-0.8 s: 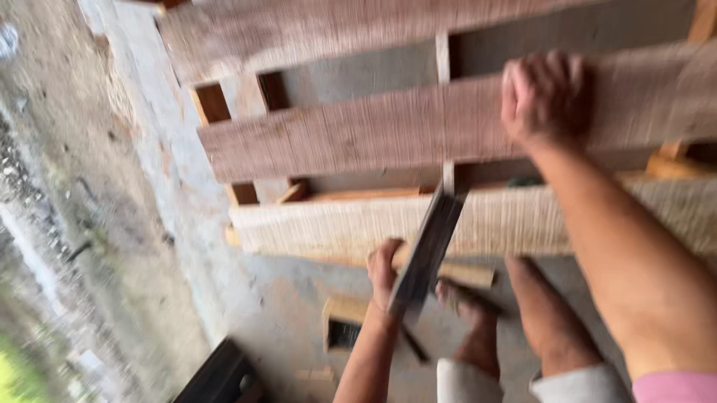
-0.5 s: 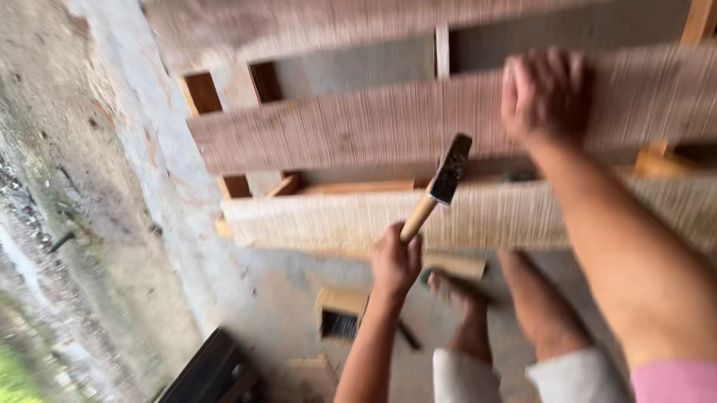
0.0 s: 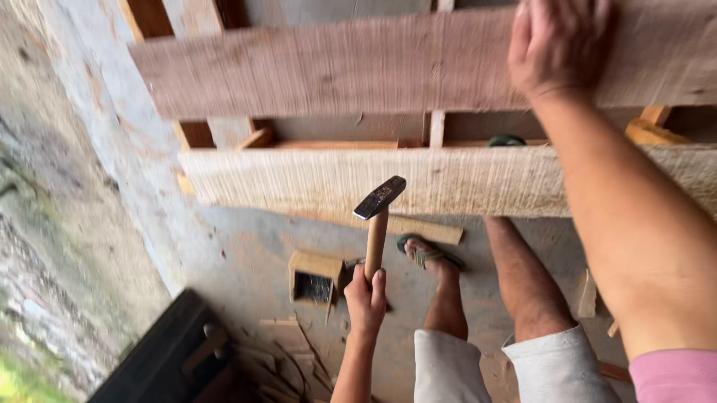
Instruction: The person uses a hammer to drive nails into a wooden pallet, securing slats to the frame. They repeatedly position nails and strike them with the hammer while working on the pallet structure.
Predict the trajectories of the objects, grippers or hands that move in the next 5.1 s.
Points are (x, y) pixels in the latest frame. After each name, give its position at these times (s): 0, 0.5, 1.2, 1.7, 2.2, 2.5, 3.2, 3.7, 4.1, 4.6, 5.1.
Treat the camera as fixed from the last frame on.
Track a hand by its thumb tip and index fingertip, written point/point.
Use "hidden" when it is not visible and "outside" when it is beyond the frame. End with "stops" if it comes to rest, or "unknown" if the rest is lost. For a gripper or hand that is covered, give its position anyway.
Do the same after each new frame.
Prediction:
wooden-handled hammer: (376, 237) (411, 302) (413, 215) (415, 220) (403, 258) (402, 279) (409, 368) (453, 306) (458, 330) (426, 360) (449, 312)
left hand: (380, 273)/(377, 276) (418, 331)/(414, 331) (410, 252)/(399, 249) (411, 252)/(399, 250) (403, 256)/(400, 258) (411, 259)/(403, 256) (423, 373)/(425, 378) (464, 353)/(454, 331) (470, 361)/(462, 348) (444, 378)/(442, 375) (467, 342)/(454, 325)
right hand: (530, 3)/(530, 5) (524, 33)/(535, 6) (488, 155)/(490, 130) (489, 151)/(488, 127) (486, 153)/(485, 129) (483, 154)/(487, 128) (496, 159)/(504, 135) (473, 202)/(473, 125) (491, 179)/(499, 106) (452, 172)/(441, 110) (347, 163)/(305, 130)

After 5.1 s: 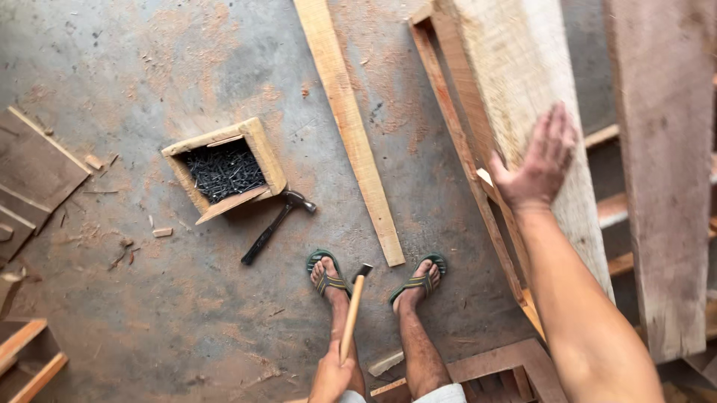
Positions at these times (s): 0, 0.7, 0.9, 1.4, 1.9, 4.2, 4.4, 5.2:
wooden-handled hammer: (352, 316) (332, 267) (332, 266) (333, 291) (239, 230) (235, 223) stops
long narrow tapered wooden plank: (347, 118) (347, 118) (347, 118) (347, 118) (347, 118) (334, 281) (360, 344) outside
left hand: (353, 354)/(342, 329) (346, 307)/(336, 294) (347, 309)/(341, 298) (347, 323)/(330, 304) (266, 272)/(246, 261) (330, 285)/(351, 293) (358, 329)/(369, 336) outside
right hand: (495, 152)/(552, 106) (492, 158)/(546, 114) (494, 158)/(547, 112) (497, 154)/(552, 107) (491, 156)/(509, 137) (466, 235)/(487, 191) outside/(441, 370) outside

